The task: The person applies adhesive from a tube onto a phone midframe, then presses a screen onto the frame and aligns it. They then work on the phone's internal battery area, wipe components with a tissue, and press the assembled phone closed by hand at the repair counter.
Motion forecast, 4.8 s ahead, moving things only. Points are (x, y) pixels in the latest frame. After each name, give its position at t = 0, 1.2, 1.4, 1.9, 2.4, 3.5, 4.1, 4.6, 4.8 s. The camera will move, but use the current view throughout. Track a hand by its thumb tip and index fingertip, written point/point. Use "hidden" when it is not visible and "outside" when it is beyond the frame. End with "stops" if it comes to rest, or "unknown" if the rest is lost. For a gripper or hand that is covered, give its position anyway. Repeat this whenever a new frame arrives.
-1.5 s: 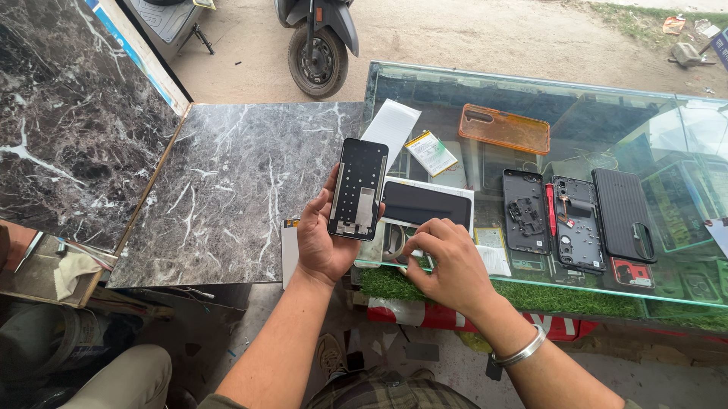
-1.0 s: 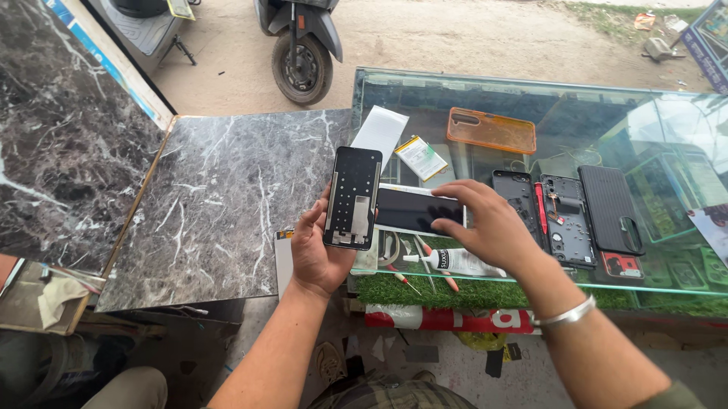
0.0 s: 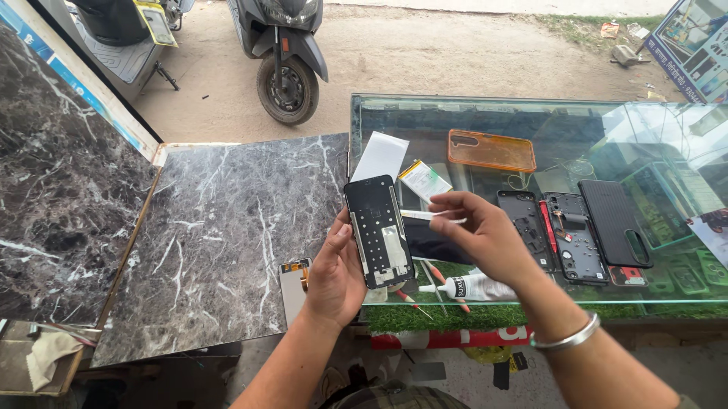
black phone midframe: (379, 232) (399, 242) (392, 240) (390, 252) (390, 262) (384, 258) (383, 258) (384, 263) (390, 260)
left hand: (346, 228)/(360, 198) (372, 241)/(381, 214) (355, 232)/(373, 208) (392, 251)/(372, 223) (395, 253)/(378, 222) (390, 293)/(382, 211) (391, 291)/(385, 210) (387, 278)/(377, 211) (396, 268)/(379, 212)
right hand: (434, 224)/(431, 199) (409, 242)/(408, 226) (409, 241)/(403, 224) (420, 243)/(397, 237) (408, 260)/(391, 248) (392, 278)/(395, 278) (403, 251)/(404, 256) (398, 264)/(415, 243) (408, 273)/(406, 264)

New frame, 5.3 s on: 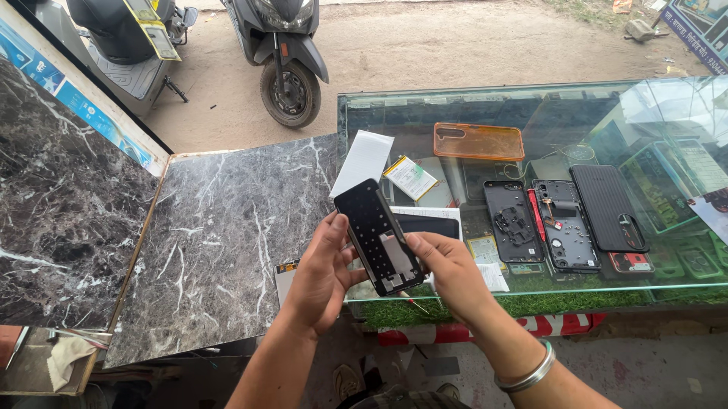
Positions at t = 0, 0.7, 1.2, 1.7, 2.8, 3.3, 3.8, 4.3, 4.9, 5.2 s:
black phone midframe: (378, 237) (353, 234) (337, 236) (358, 228) (376, 218) (381, 217) (380, 218) (382, 221) (387, 224) (391, 225)
black glossy phone screen: (423, 227) (413, 234) (405, 233) (485, 177) (394, 207) (390, 211) (394, 210) (397, 221) (392, 226) (390, 228)
left hand: (338, 218)/(358, 209) (311, 234)/(322, 208) (296, 241)/(310, 215) (318, 239)/(329, 209) (375, 251)/(350, 206) (381, 249)/(354, 204) (384, 250)/(359, 205) (383, 252)/(363, 208) (381, 256)/(362, 212) (382, 257)/(364, 215)
right hand: (410, 236)/(389, 244) (429, 239)/(427, 202) (421, 259)/(411, 210) (511, 189)/(486, 169) (423, 246)/(425, 216) (421, 245)/(424, 214) (418, 248)/(422, 212) (407, 257)/(428, 215) (399, 261)/(422, 218) (399, 263)/(420, 221)

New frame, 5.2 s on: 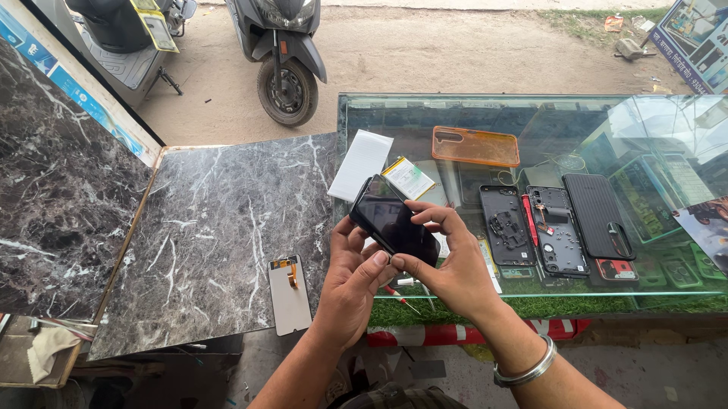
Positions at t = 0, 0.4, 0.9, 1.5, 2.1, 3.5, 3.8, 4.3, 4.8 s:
black phone midframe: (388, 224) (390, 227) (391, 229) (390, 229) (389, 251) (394, 249) (365, 216) (365, 224) (368, 216)
black glossy phone screen: (397, 222) (395, 225) (392, 227) (390, 228) (389, 251) (394, 249) (365, 216) (365, 224) (368, 216)
left hand: (379, 256)/(362, 214) (367, 245)/(365, 212) (354, 238)/(364, 213) (350, 237)/(360, 213) (361, 228)/(374, 218) (387, 235)/(381, 215) (348, 204)/(341, 190) (355, 216)/(338, 203) (368, 225)/(344, 193)
right hand: (395, 262)/(418, 221) (394, 265)/(415, 224) (391, 269)/(412, 229) (388, 272)/(411, 230) (402, 218)/(405, 211) (408, 208)/(409, 214) (437, 210)/(409, 217) (401, 243)/(406, 233) (408, 232)/(409, 228)

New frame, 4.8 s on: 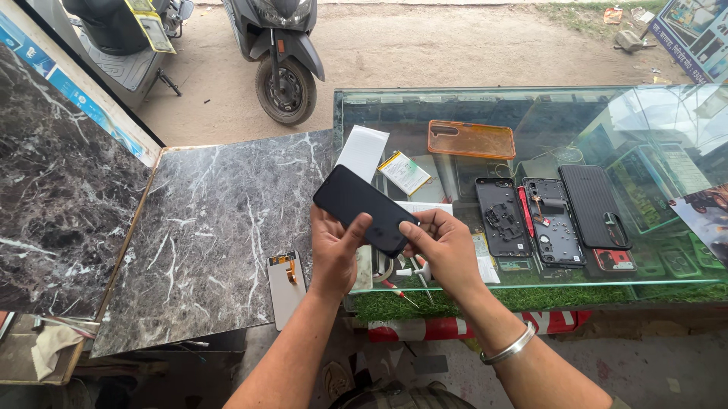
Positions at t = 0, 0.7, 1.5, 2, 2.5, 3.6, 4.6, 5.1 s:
black phone midframe: (365, 211) (348, 205) (359, 211) (369, 214) (381, 223) (399, 213) (465, 257) (452, 247)
black glossy phone screen: (365, 211) (348, 205) (359, 211) (369, 214) (381, 223) (399, 214) (474, 277) (456, 257)
white adhesive tube: hidden (453, 268) (447, 178) (455, 188) stops
left hand: (365, 220)/(341, 189) (350, 214)/(325, 181) (360, 217)/(342, 172) (363, 215)/(360, 181) (371, 214)/(379, 192) (382, 214)/(366, 190) (456, 272)/(450, 263) (438, 263)/(435, 248)
right hand: (405, 227)/(407, 223) (439, 278)/(438, 248) (429, 180)/(443, 164) (392, 232)/(394, 213) (403, 249)/(406, 234) (426, 235)/(465, 188) (482, 292)/(552, 237) (459, 275)/(513, 220)

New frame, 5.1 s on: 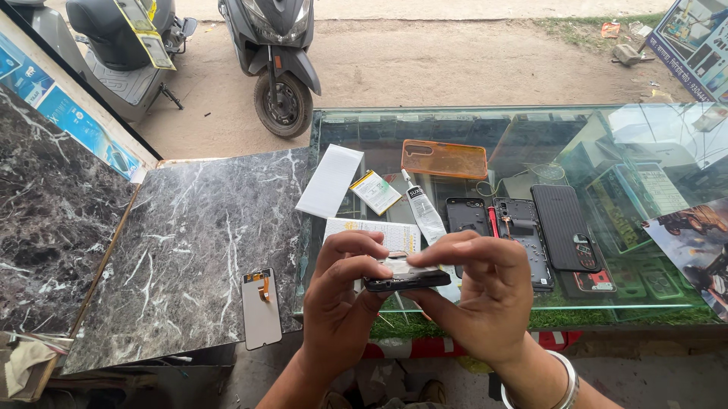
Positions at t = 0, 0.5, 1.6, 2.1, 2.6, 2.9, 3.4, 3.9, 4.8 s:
black phone midframe: (404, 273) (397, 270) (367, 241) (372, 242) (370, 243) (370, 242) (375, 245) (366, 243) (379, 246)
left hand: (391, 288)/(387, 273) (400, 309)/(412, 316) (353, 238)/(366, 215) (356, 240)/(367, 218) (359, 242)/(367, 219) (356, 240)/(366, 219) (343, 229)/(391, 233) (331, 223)/(387, 226) (351, 227)/(386, 224)
right hand: (412, 300)/(462, 247) (412, 277)/(407, 229) (385, 242)/(379, 227) (382, 241)/(389, 236) (371, 237)/(379, 242) (373, 237)/(376, 241) (383, 252)/(382, 224) (389, 277)/(384, 252) (370, 232)/(368, 223)

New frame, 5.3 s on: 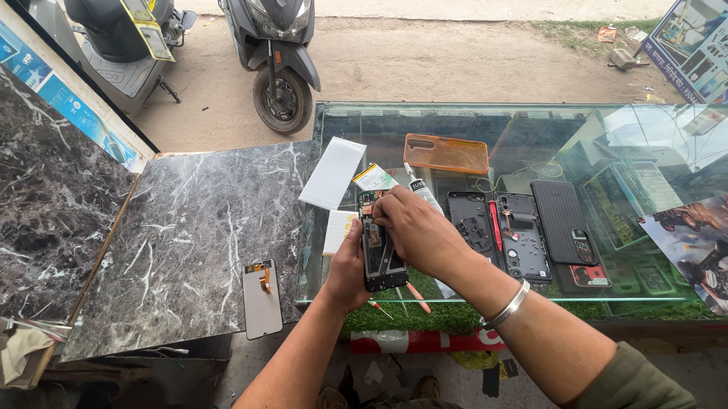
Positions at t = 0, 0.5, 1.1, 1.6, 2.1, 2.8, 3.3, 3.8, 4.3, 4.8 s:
left hand: (356, 220)/(389, 220) (358, 222)/(390, 220) (360, 222)/(390, 223) (361, 221)/(393, 222) (362, 219)/(393, 217) (359, 220)/(390, 215) (363, 228)/(375, 208) (355, 226)/(368, 203) (357, 231)/(364, 203) (356, 232)/(363, 207)
right hand: (381, 221)/(383, 214) (381, 222)/(380, 214) (382, 223)/(384, 215) (383, 220)/(384, 211) (390, 231)/(378, 211) (390, 226)/(380, 206) (382, 235)/(381, 231) (392, 232)/(398, 233) (380, 235)/(394, 211) (381, 231)/(388, 209)

